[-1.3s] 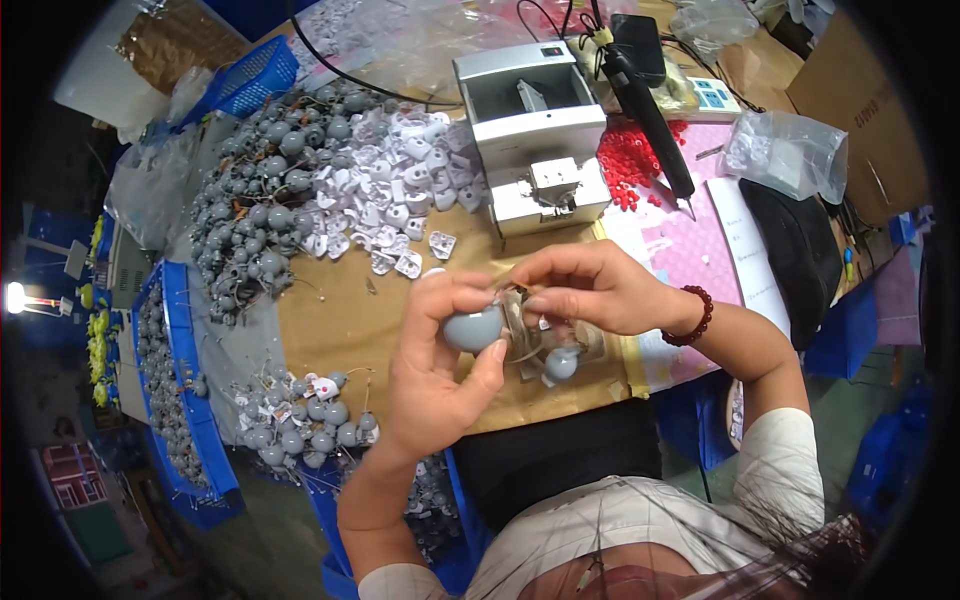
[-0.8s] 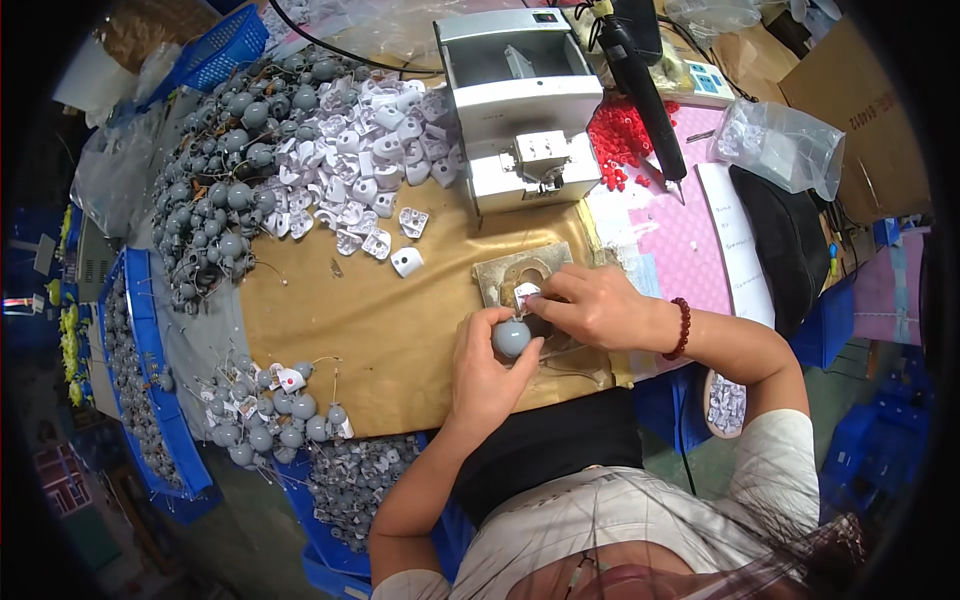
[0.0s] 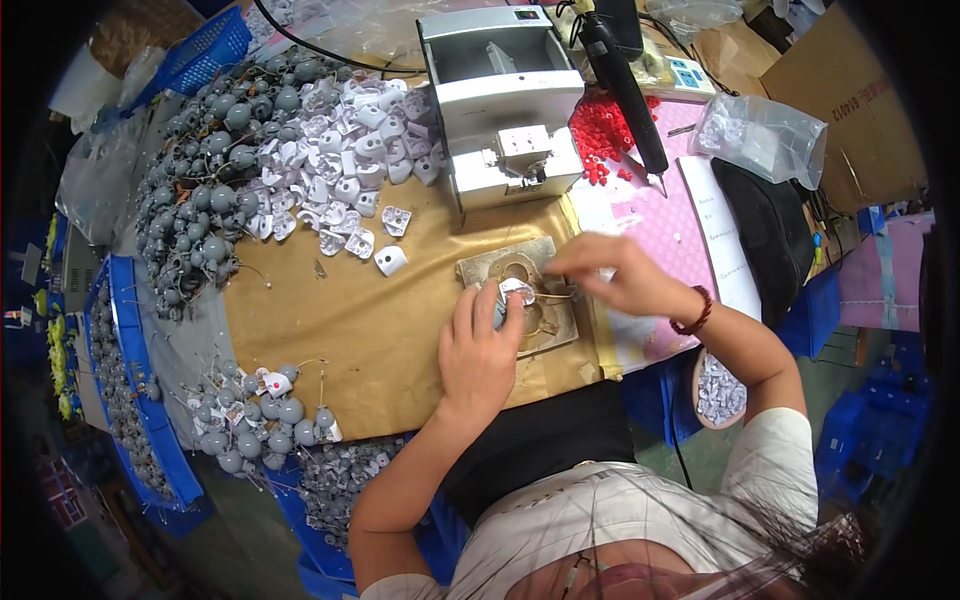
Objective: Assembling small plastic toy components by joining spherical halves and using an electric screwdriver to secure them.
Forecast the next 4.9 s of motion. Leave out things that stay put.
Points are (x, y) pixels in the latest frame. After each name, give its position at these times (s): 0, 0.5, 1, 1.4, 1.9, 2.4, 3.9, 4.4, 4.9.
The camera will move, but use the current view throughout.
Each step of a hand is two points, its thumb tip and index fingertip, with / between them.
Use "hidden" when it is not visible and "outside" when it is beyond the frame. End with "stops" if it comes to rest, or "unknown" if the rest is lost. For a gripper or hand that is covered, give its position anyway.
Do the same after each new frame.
black electric screwdriver: (626, 93) (626, 93) (626, 93) (626, 93) (615, 84) (591, 51) (587, 270) (628, 104) (652, 89)
left hand: (497, 332)/(512, 298) (495, 335)/(513, 299) (501, 331)/(511, 305) (512, 312)/(508, 285) (514, 306)/(509, 277) (515, 305)/(508, 279) (516, 307)/(508, 279) (509, 308)/(498, 274) (512, 312)/(504, 286)
right hand: (578, 290)/(552, 274) (581, 272)/(580, 252) (532, 291)/(511, 257) (524, 293)/(504, 251) (616, 111)/(632, 78) (519, 66)/(538, 30) (513, 309)/(503, 271) (583, 134)/(598, 108) (525, 272)/(515, 253)

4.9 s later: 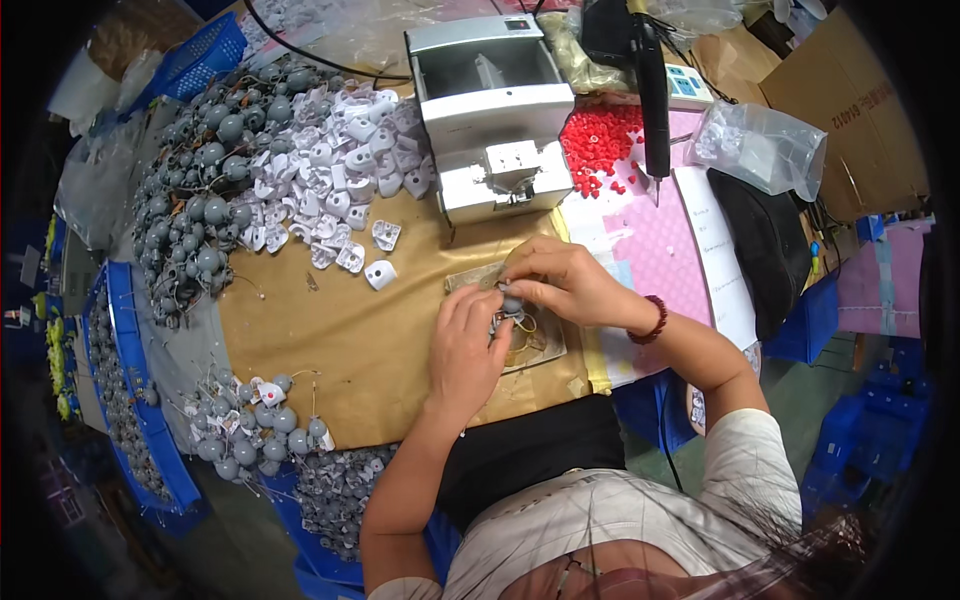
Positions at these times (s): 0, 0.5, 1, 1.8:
grey ball toy assembly with white shell and cords: (506, 310) (506, 304) (203, 433) hidden
white plastic shell piece: (379, 273) (379, 273) (379, 273) (385, 314)
left hand: (504, 325)/(496, 299) (510, 320)/(503, 295) (219, 430)/(192, 417) (392, 325)/(383, 309)
right hand: (517, 286)/(506, 267) (497, 233)/(491, 237) (624, 184)/(617, 167) (629, 197)/(627, 189)

